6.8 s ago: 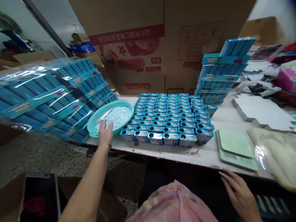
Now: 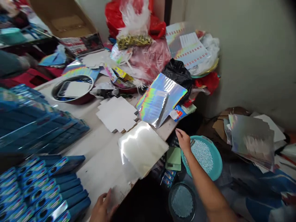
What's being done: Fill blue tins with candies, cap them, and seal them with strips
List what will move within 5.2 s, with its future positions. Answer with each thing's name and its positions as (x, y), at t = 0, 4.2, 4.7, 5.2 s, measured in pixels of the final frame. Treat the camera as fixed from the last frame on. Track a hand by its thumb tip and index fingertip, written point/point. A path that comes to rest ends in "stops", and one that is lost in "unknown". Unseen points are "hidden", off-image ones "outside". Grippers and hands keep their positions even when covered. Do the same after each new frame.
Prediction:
metal bowl of blue caps: hidden outside (121, 184) (108, 185)
left hand: (115, 202)/(112, 190) outside outside outside
right hand: (178, 134)/(177, 131) outside (123, 221)/outside outside/(75, 214)

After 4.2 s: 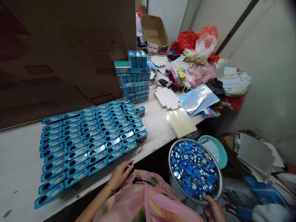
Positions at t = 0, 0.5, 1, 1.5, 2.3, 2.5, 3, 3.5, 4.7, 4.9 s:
metal bowl of blue caps: (195, 170) (166, 134) (164, 128) stops
handful of blue metal caps: hidden hidden hidden (161, 122) (128, 139) (129, 139) (129, 136) (119, 142) (113, 148) (114, 146)
left hand: (133, 166)/(135, 162) (141, 154)/(142, 150) (150, 142)/(148, 138) (138, 136)/(138, 135) (129, 132)/(131, 132) (128, 133)/(129, 132) (127, 132)/(129, 131) (119, 136)/(121, 134) (113, 141)/(114, 139) (114, 140)/(116, 138)
right hand: (202, 194)/(206, 201) (175, 143)/(176, 146) (162, 136)/(157, 127) (160, 123)/(157, 122) (129, 140)/(123, 139) (127, 134)/(123, 136) (126, 130)/(124, 131) (132, 127)/(131, 126) (133, 127)/(132, 122) (136, 130)/(133, 125)

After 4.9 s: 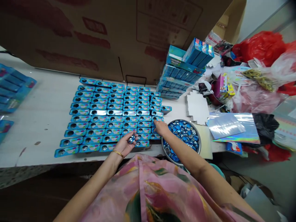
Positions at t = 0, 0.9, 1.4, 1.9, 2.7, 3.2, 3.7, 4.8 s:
handful of blue metal caps: (132, 139) (144, 143) (137, 142) (140, 143) (137, 130) (136, 127) (137, 126) (142, 126)
left hand: (133, 133)/(136, 132) (143, 133)/(147, 137) (139, 137)/(141, 134) (143, 139)/(145, 133) (140, 126)/(141, 120) (139, 123)/(140, 118) (135, 121)/(139, 120) (141, 122)/(142, 119)
right hand: (155, 130)/(154, 123) (145, 136)/(142, 136) (153, 135)/(153, 130) (144, 136)/(142, 135) (163, 108)/(164, 104) (148, 120)/(144, 119) (154, 118)/(155, 112) (155, 112)/(155, 109)

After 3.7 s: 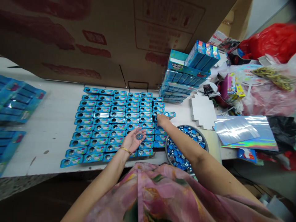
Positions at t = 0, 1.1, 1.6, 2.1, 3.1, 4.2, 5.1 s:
left hand: (138, 130)/(141, 129) (143, 131)/(145, 128) (143, 130)/(145, 128) (131, 134)/(137, 134) (127, 140)/(130, 136) (173, 137)/(178, 140) (151, 126)/(153, 128)
right hand: (158, 126)/(158, 118) (159, 119)/(158, 116) unknown

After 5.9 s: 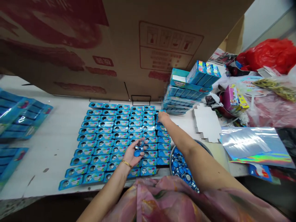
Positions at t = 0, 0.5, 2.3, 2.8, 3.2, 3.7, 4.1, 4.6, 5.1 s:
handful of blue metal caps: (139, 150) (140, 147) (131, 149) (135, 142) (133, 142) (122, 145) (117, 148) (123, 143) (123, 147)
left hand: (140, 140)/(144, 138) (140, 135)/(143, 137) (131, 140)/(135, 140) (132, 133)/(137, 137) (135, 137)/(134, 135) (122, 138)/(124, 138) (117, 145)/(119, 141) (123, 140)/(124, 135) (121, 145)/(122, 142)
right hand: (158, 121)/(158, 116) (141, 140)/(139, 140) (157, 112)/(158, 107) (133, 140)/(131, 141) (134, 136)/(133, 134) (144, 107)/(145, 107) (146, 109)/(147, 104) (125, 137)/(122, 136) (145, 112)/(144, 110)

